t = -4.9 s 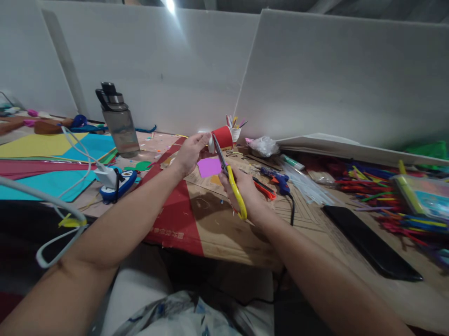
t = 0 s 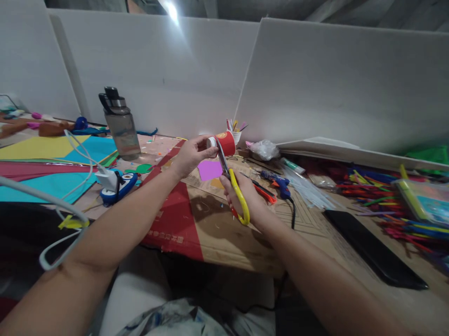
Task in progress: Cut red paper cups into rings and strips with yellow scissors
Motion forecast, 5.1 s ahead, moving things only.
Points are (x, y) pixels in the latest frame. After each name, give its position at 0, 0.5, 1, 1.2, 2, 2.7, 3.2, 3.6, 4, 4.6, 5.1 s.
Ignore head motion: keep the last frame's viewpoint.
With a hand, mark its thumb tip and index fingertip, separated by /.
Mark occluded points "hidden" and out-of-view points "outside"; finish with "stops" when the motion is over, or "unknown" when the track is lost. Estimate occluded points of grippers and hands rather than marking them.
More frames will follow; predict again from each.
yellow-handled scissors: hidden (229, 179) (231, 181) (236, 177) (285, 152) (293, 148) (262, 156) (265, 158) (269, 156) (260, 162) (255, 164)
red paper cup: (226, 144) (225, 144) (259, 174) (259, 174) (259, 174) (237, 159) (233, 164) (237, 163) (243, 159) (233, 150) (237, 153)
white paper cup ring: (212, 144) (210, 144) (211, 150) (210, 161) (214, 191) stops
left hand: (219, 149)/(219, 139) (219, 147)/(218, 141) (219, 152)/(217, 147) (214, 155)/(215, 155) (223, 176)/(222, 172) (232, 159)/(231, 157) (230, 152)/(226, 160) (226, 152)/(223, 155) (247, 167)/(241, 172) (231, 151)/(227, 155) (238, 156)/(238, 161)

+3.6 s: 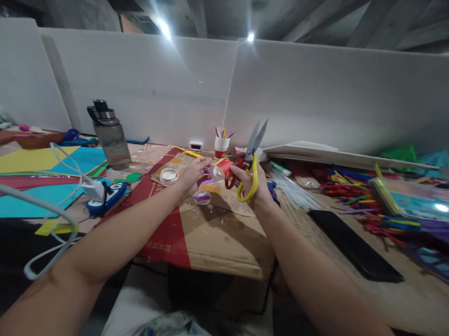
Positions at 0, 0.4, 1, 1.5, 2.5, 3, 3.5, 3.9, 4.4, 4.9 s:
yellow-handled scissors: (249, 164) (253, 163) (246, 168) (240, 170) (241, 169) (240, 170) (232, 173) (224, 183) stops
red paper cup: (222, 170) (228, 166) (218, 158) (221, 161) (221, 160) (225, 165) (206, 152) (198, 148) stops
left hand: (213, 159)/(211, 163) (232, 173)/(228, 179) (217, 159)/(214, 163) (223, 164)/(224, 168) (224, 168)/(217, 168) (229, 175)/(221, 179) (207, 154)/(207, 155) (200, 150)/(199, 151) stops
right hand: (231, 166)/(238, 156) (233, 165)/(244, 156) (231, 165)/(238, 161) (225, 168)/(231, 163) (224, 168)/(231, 163) (224, 166)/(230, 163) (220, 170)/(225, 173) (214, 182)/(220, 182) (212, 182)/(215, 188) (210, 183)/(214, 191)

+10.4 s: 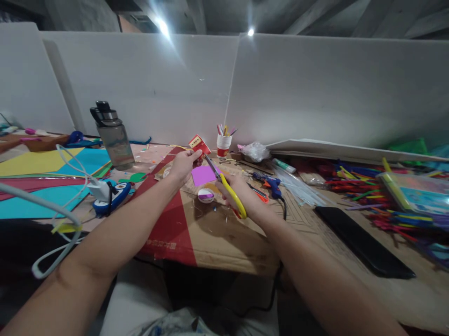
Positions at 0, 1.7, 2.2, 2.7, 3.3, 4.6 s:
red paper cup: (199, 147) (202, 147) (202, 146) (202, 146) (199, 148) (204, 158)

